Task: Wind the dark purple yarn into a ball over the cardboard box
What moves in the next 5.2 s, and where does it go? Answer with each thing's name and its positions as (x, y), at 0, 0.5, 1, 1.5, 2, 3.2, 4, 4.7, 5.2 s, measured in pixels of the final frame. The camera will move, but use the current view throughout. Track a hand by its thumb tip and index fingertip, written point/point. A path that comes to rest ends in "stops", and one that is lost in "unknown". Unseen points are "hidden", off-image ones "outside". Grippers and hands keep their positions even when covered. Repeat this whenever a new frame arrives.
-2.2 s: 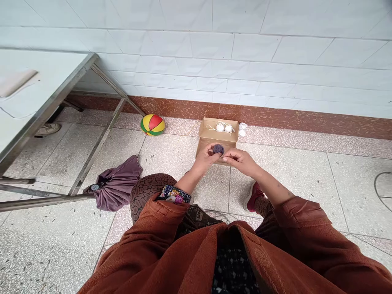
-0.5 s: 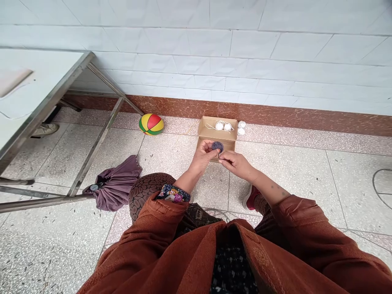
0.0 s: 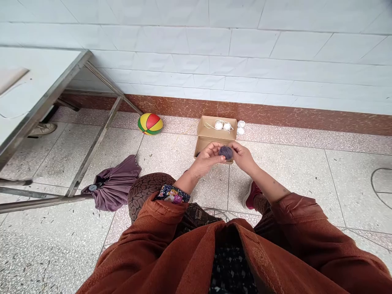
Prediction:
dark purple yarn ball: (225, 153) (221, 152) (218, 145) (228, 157) (218, 147) (228, 162) (226, 154) (226, 155) (231, 148)
left hand: (226, 157)/(222, 148) (226, 158)/(220, 150) (219, 149)/(214, 143) (230, 163)/(226, 154) (221, 151)/(214, 143) (227, 165)/(228, 151) (227, 160)/(227, 144) (228, 159)/(229, 146) unknown
right hand: (225, 148)/(226, 152) (224, 152)/(224, 156) (219, 157)/(220, 160) (227, 146)/(227, 151) (219, 161)/(221, 164) (224, 149)/(230, 152) (226, 147)/(227, 151) (228, 144)/(228, 149) (216, 162)/(214, 164)

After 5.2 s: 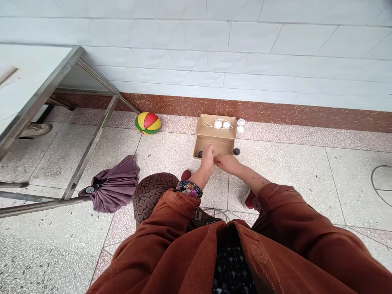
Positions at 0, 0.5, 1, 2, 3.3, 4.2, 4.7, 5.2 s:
dark purple yarn ball: (236, 151) (236, 151) (232, 143) (224, 127) (197, 266) outside outside (210, 283)
right hand: (216, 163)/(214, 164) (227, 168)/(227, 172) (225, 182)/(223, 184) (231, 135)/(227, 130) (259, 214)/(253, 208) (222, 221)/(220, 220) (227, 221)/(229, 219) (220, 233)/(221, 232)

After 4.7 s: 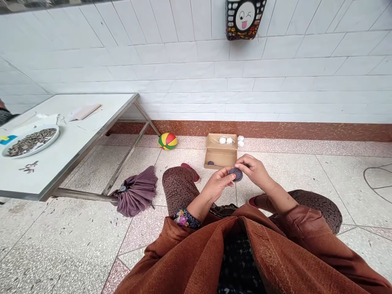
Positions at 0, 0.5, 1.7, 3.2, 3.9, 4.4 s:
dark purple yarn ball: (236, 174) (227, 171) (229, 164) (222, 131) (221, 135) (223, 128)
left hand: (237, 175)/(235, 170) (235, 177)/(229, 169) (234, 168)/(226, 162) (226, 132)/(220, 130) (226, 137)/(220, 134) (227, 126)/(222, 126)
right hand: (234, 164)/(236, 168) (231, 172)/(232, 176) (229, 156)/(230, 161) (224, 138)/(227, 143) (223, 135)/(225, 139) (225, 136)/(229, 141)

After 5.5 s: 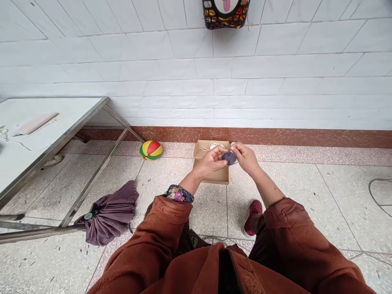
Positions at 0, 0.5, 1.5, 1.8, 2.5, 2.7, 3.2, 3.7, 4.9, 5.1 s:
dark purple yarn ball: (229, 158) (220, 157) (218, 157) (216, 153) (219, 156) (217, 153) (218, 158) (215, 151) (216, 156) (212, 151)
left hand: (229, 163)/(226, 154) (223, 165)/(221, 153) (218, 159)/(219, 152) (216, 156)/(215, 150) (218, 158)/(219, 150) (216, 155)/(218, 150) (220, 162)/(218, 153) (215, 154)/(215, 150) (215, 156)/(218, 149) (212, 152)/(212, 149)
right hand: (230, 148)/(231, 153) (221, 151)/(222, 156) (222, 151)/(223, 156) (220, 158)/(219, 161) (223, 151)/(222, 156) (220, 156)/(218, 158) (223, 149)/(222, 154) (217, 161)/(214, 162) (220, 153)/(220, 157) (215, 161)/(214, 162)

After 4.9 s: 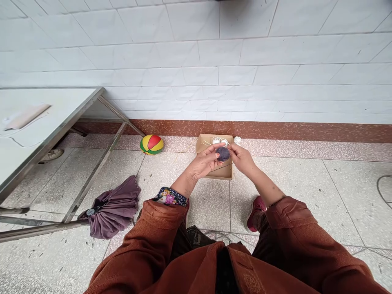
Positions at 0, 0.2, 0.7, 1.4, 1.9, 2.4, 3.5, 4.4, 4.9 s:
dark purple yarn ball: (222, 154) (218, 148) (219, 157) (220, 157) (212, 150) (218, 154) (213, 154) (219, 161) (214, 152)
left hand: (221, 155)/(224, 146) (218, 150)/(218, 146) (218, 157)/(220, 147) (222, 158)/(222, 154) (215, 149)/(213, 148) (217, 152)/(222, 146) (217, 156)/(215, 152) (222, 162)/(220, 154) (215, 155)/(214, 147)
right hand: (226, 150)/(226, 154) (220, 158)/(219, 160) (222, 149)/(222, 154) (225, 147)/(225, 151) (215, 161)/(214, 164) (222, 151)/(222, 156) (218, 157)/(219, 161) (221, 155)/(222, 158) (219, 159)/(220, 162)

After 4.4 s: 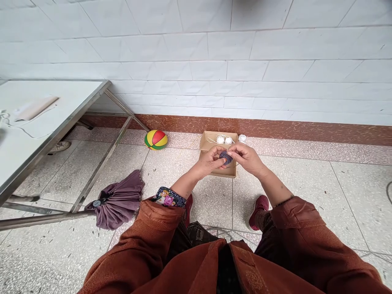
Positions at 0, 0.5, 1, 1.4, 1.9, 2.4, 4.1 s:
dark purple yarn ball: (225, 158) (221, 149) (229, 161) (217, 149) (225, 149) (230, 158) (218, 148)
left hand: (228, 160)/(226, 152) (222, 153)/(220, 144) (228, 166)/(231, 147) (218, 151)/(219, 144) (225, 151)/(227, 141) (231, 163)/(233, 147) (217, 150)/(217, 146)
right hand: (228, 153)/(228, 156) (225, 156)/(226, 160) (229, 150)/(229, 153) (222, 160)/(224, 164) (229, 151)/(229, 155) (237, 143)/(236, 148) (235, 148)/(234, 153)

